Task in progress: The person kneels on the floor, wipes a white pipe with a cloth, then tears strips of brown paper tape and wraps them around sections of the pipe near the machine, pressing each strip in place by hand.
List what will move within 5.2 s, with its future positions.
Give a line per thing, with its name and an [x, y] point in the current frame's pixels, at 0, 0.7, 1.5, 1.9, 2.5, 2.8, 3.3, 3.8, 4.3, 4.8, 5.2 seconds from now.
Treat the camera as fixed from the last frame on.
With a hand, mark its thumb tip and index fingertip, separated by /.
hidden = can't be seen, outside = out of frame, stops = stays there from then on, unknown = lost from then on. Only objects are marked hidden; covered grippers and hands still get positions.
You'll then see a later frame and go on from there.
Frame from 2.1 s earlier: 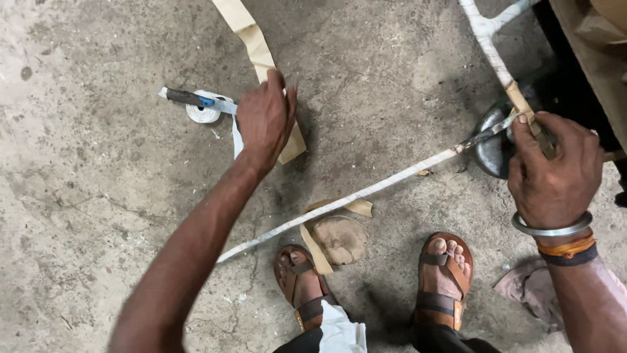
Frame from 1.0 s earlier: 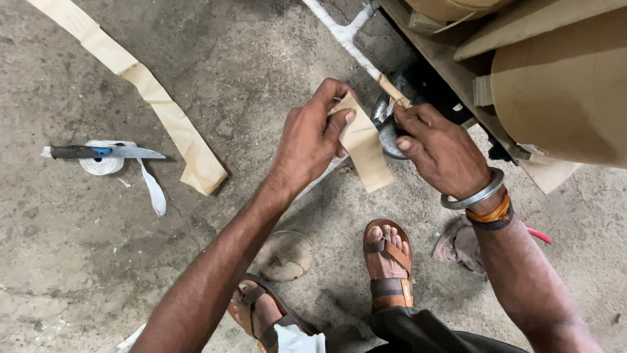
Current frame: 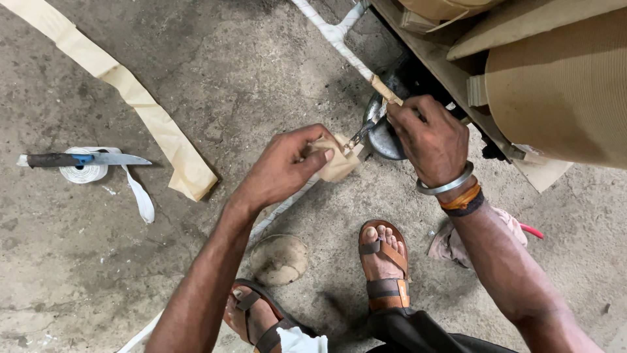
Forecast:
short brown paper tape strip: [336, 160] [349, 133] [269, 145] [236, 189] [272, 222] [289, 218] [296, 236] [262, 241] [263, 218] [407, 210] outside
left hand: [326, 154]/[335, 147] [359, 106]/[364, 110] [169, 100]/[182, 104] [111, 174]/[122, 170] [129, 254]/[161, 241] [164, 243]/[181, 224] [304, 247]/[299, 232] [273, 222]/[286, 243] [258, 222]/[278, 237] [292, 289]/[284, 289] outside/[402, 334]
right hand: [395, 123]/[392, 110] [395, 139]/[404, 126] [418, 183]/[413, 167] [334, 194]/[330, 194] [387, 194]/[361, 196] [392, 188]/[387, 174] [312, 219]/[301, 196] [279, 201]/[265, 169] [292, 160]/[265, 166] [490, 174]/[453, 166] outside/[528, 315]

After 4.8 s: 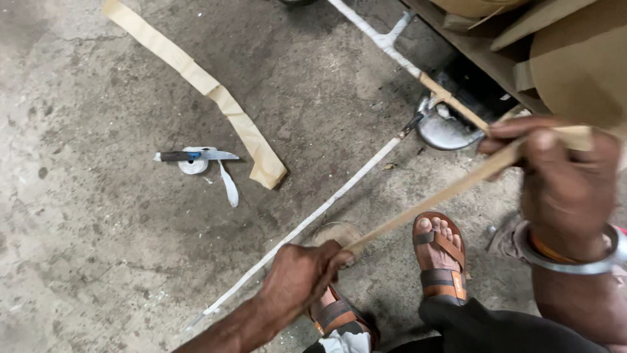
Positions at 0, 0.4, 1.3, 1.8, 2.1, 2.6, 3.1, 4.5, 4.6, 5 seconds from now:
short brown paper tape strip: [456, 188] [566, 319] [429, 226] [445, 204] [447, 202] [438, 189] [450, 160] [453, 132] [454, 131] [469, 116]
left hand: [351, 263]/[344, 265] [448, 321]/[454, 303] [417, 202]/[411, 191] [409, 233]/[404, 235] [388, 213]/[385, 216] [427, 180]/[426, 179] [408, 102]/[411, 104] [436, 106]/[431, 106] [438, 106]/[431, 105] [430, 106]/[432, 105]
right hand: [535, 148]/[500, 146] outside/[582, 281] [419, 207]/[424, 205] [491, 170]/[491, 169] [538, 201]/[562, 190] [449, 197]/[443, 185] [445, 140]/[431, 148] [459, 122]/[453, 134] [463, 121]/[459, 136] [468, 97]/[465, 110]

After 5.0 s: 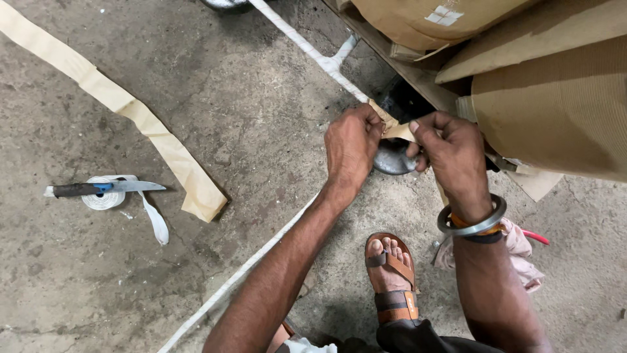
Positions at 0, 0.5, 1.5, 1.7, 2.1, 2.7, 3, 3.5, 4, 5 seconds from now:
short brown paper tape strip: [411, 139] [402, 140] [388, 152] [390, 144] [310, 96] [315, 115] [361, 98] [432, 191] [403, 200] [325, 143]
left hand: [374, 127]/[376, 126] [372, 122]/[375, 117] [361, 116]/[363, 110] [353, 117]/[359, 125] [301, 123]/[299, 129] [398, 148]/[379, 127] [406, 144]/[410, 146] [428, 165]/[420, 158] [395, 172]/[414, 177] [354, 186]/[366, 172]
right hand: [411, 122]/[408, 134] [421, 119]/[416, 97] [396, 151]/[386, 127] [398, 152]/[383, 129] [393, 138]/[375, 124] [393, 141]/[380, 127] [392, 136]/[384, 126] [386, 137]/[382, 126] [395, 135]/[382, 125] [392, 134]/[378, 130]

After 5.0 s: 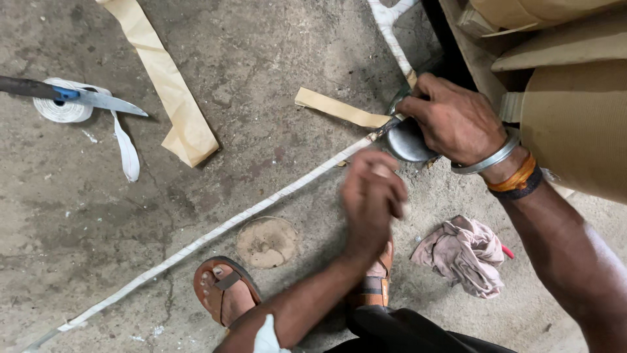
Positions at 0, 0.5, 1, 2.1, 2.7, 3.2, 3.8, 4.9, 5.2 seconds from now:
short brown paper tape strip: [343, 110] [365, 85] [405, 146] [350, 105] [416, 154] [357, 133] [347, 122] [385, 149] [397, 138]
left hand: [370, 161]/[385, 150] [407, 145]/[371, 118] [412, 160]/[425, 173] [383, 123]/[347, 95] [432, 165]/[456, 182] [378, 164]/[353, 136] [341, 118]/[349, 119] [390, 155]/[384, 162] [402, 136]/[411, 150]
right hand: [417, 117]/[403, 109] [414, 117]/[408, 107] [415, 119]/[404, 106] [397, 108]/[404, 104] [421, 146]/[393, 120] [379, 117]/[383, 105] [373, 109]/[381, 97] [399, 130]/[384, 117] [405, 138]/[384, 116]

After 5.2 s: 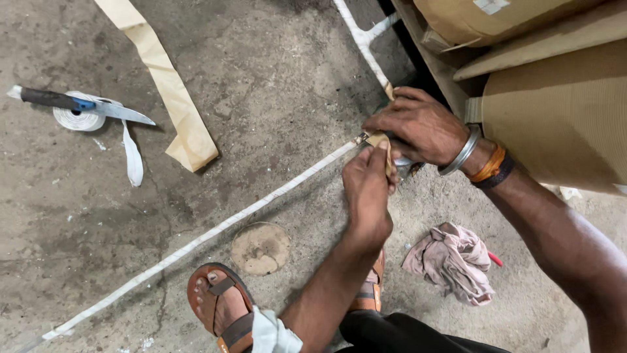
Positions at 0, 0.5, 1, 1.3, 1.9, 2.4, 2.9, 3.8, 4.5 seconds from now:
short brown paper tape strip: [380, 147] [338, 134] [364, 139] [368, 151] [345, 132] [359, 141] [369, 152] [373, 135] [367, 133]
left hand: [385, 144]/[394, 157] [362, 173]/[334, 152] [360, 147]/[356, 137] [372, 165]/[381, 177] [357, 169]/[364, 167] [360, 140]/[359, 132] [378, 149]/[397, 167] [360, 146]/[358, 140] [353, 144]/[351, 137]
right hand: [388, 147]/[368, 127] [359, 131]/[375, 122] [357, 114]/[374, 112] [393, 124]/[380, 112] [355, 133]/[367, 131] [358, 118]/[371, 119] [378, 153]/[363, 138] [409, 115]/[396, 108] [358, 147]/[356, 154]

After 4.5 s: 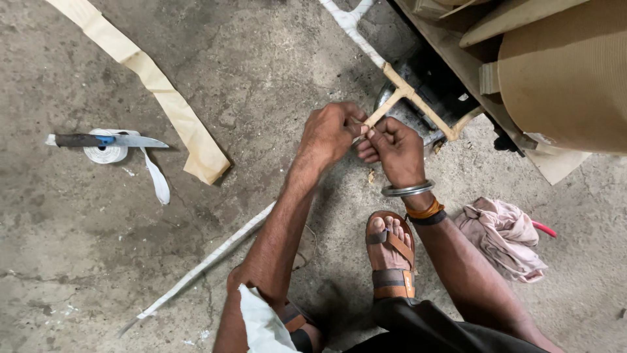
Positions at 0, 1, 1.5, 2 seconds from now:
short brown paper tape strip: [377, 114] [369, 119] [365, 121] [362, 125]

